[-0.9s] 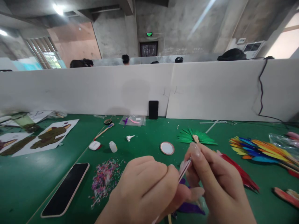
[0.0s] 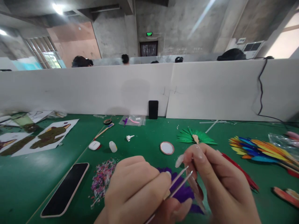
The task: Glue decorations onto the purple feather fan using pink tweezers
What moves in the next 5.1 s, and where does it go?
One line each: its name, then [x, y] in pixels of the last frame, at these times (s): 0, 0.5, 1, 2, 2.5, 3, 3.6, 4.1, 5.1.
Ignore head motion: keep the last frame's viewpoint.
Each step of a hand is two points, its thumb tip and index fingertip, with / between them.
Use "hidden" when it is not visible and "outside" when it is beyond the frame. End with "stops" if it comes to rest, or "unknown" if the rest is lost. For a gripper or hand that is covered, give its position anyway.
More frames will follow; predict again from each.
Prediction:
pink tweezers: [169, 195] [169, 193] [175, 191] [175, 195] [192, 205] outside [159, 162] [153, 164] [155, 167]
white glue bottle with yellow label: hidden hidden hidden hidden hidden hidden [206, 172] [206, 172] [192, 134]
left hand: [179, 201]/[169, 185] [183, 187]/[173, 184] [186, 187]/[177, 187] [186, 190]/[176, 185] outside/[187, 205] unknown
right hand: [191, 151]/[183, 167] [188, 150]/[180, 165] [189, 152]/[182, 166] [188, 155]/[181, 166] [200, 168]/[192, 169] [228, 177]/[225, 208] [218, 168]/[209, 162] [199, 171]/[203, 161] [190, 136]/[190, 132]

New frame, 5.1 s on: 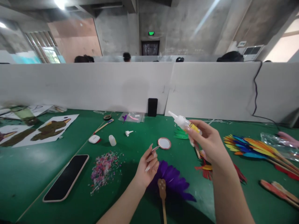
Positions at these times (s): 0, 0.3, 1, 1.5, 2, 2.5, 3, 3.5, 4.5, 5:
pink tweezers: [152, 158] [154, 159] [159, 157] [162, 158] [165, 158] stops
white glue bottle with yellow label: [186, 124] [186, 126] [182, 132] [182, 136] [184, 145] stops
left hand: [152, 147]/[152, 155] [154, 148]/[154, 155] [158, 151]/[159, 160] [160, 153]/[162, 161] [163, 153]/[162, 164] stops
right hand: [184, 127]/[185, 125] [182, 126]/[188, 122] [188, 121]/[183, 127] [193, 121]/[192, 128] [191, 124]/[199, 144] [191, 123]/[198, 143] [187, 128]/[199, 140] [187, 127]/[199, 139] [188, 128]/[199, 139] [186, 131]/[198, 140]

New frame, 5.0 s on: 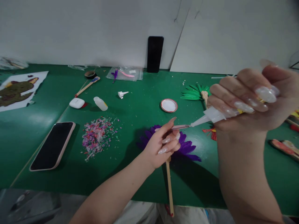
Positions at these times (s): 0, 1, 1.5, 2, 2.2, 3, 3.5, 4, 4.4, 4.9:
pink tweezers: [174, 128] [174, 128] [168, 124] [132, 110] [145, 111] [166, 129] [165, 128] [169, 128] [180, 125] [176, 126]
white glue bottle with yellow label: [231, 108] [232, 107] [266, 95] [249, 112] [245, 115] [222, 103] [196, 112] [222, 106] [197, 110] [195, 110]
tiny pearl bead: [190, 126] [190, 127] [184, 121] [139, 95] [161, 107] [177, 135] [175, 134] hidden hidden hidden
left hand: [171, 121]/[174, 134] [172, 121]/[175, 135] [165, 117]/[170, 130] [131, 101]/[136, 110] [148, 102]/[151, 116] [176, 126]/[166, 139] [175, 125]/[165, 139] [180, 127]/[170, 134] [191, 127]/[175, 131] [185, 129]/[169, 128]
right hand: [278, 67]/[267, 96] [282, 66]/[265, 96] outside unknown

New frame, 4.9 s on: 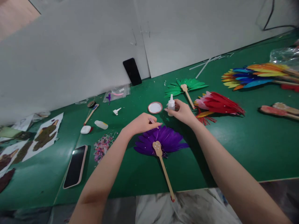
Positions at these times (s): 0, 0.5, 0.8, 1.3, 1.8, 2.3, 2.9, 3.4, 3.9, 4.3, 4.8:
pink tweezers: [154, 124] [154, 123] [154, 123] [154, 122] [148, 122] [148, 130] [150, 127] [150, 128] [151, 128] [151, 127] [149, 125]
left hand: [162, 124]/[149, 128] [163, 128]/[151, 128] [163, 127]/[151, 127] [163, 122]/[152, 129] [157, 119]/[149, 131] [157, 128]/[150, 139] [156, 124]/[151, 136] [155, 124]/[149, 135] [155, 124]/[149, 134] [154, 124]/[150, 134] [156, 120]/[150, 134]
right hand: [166, 111]/[169, 107] [166, 110]/[169, 107] [166, 110]/[168, 106] [166, 110]/[169, 106] [166, 112]/[168, 106] [165, 117]/[167, 105] [171, 119]/[174, 108] [162, 142]/[159, 136] stops

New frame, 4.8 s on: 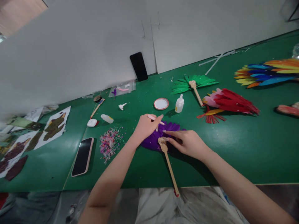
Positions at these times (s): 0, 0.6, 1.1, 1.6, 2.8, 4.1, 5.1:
pink tweezers: [156, 119] [151, 120] [155, 125] [155, 125] [155, 125] [152, 124] [144, 120]
left hand: [163, 115]/[156, 129] [156, 116]/[156, 127] [162, 120]/[160, 129] [160, 121]/[160, 129] [160, 122]/[159, 130] [157, 120]/[157, 129] [149, 114]/[150, 125]

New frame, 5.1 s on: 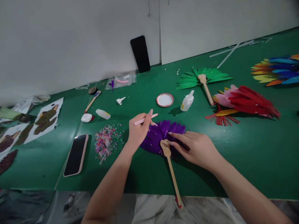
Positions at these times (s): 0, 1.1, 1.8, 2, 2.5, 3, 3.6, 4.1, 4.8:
pink tweezers: [146, 119] [153, 122] [154, 125] [155, 125] [157, 130] [158, 130] [158, 129] [157, 128] [156, 127]
left hand: [152, 112]/[152, 125] [159, 117]/[159, 129] [160, 120]/[161, 128] [161, 121]/[162, 129] [165, 125]/[164, 132] [165, 125]/[164, 133] [164, 125]/[163, 133] [163, 123]/[163, 131] [162, 123]/[161, 130]

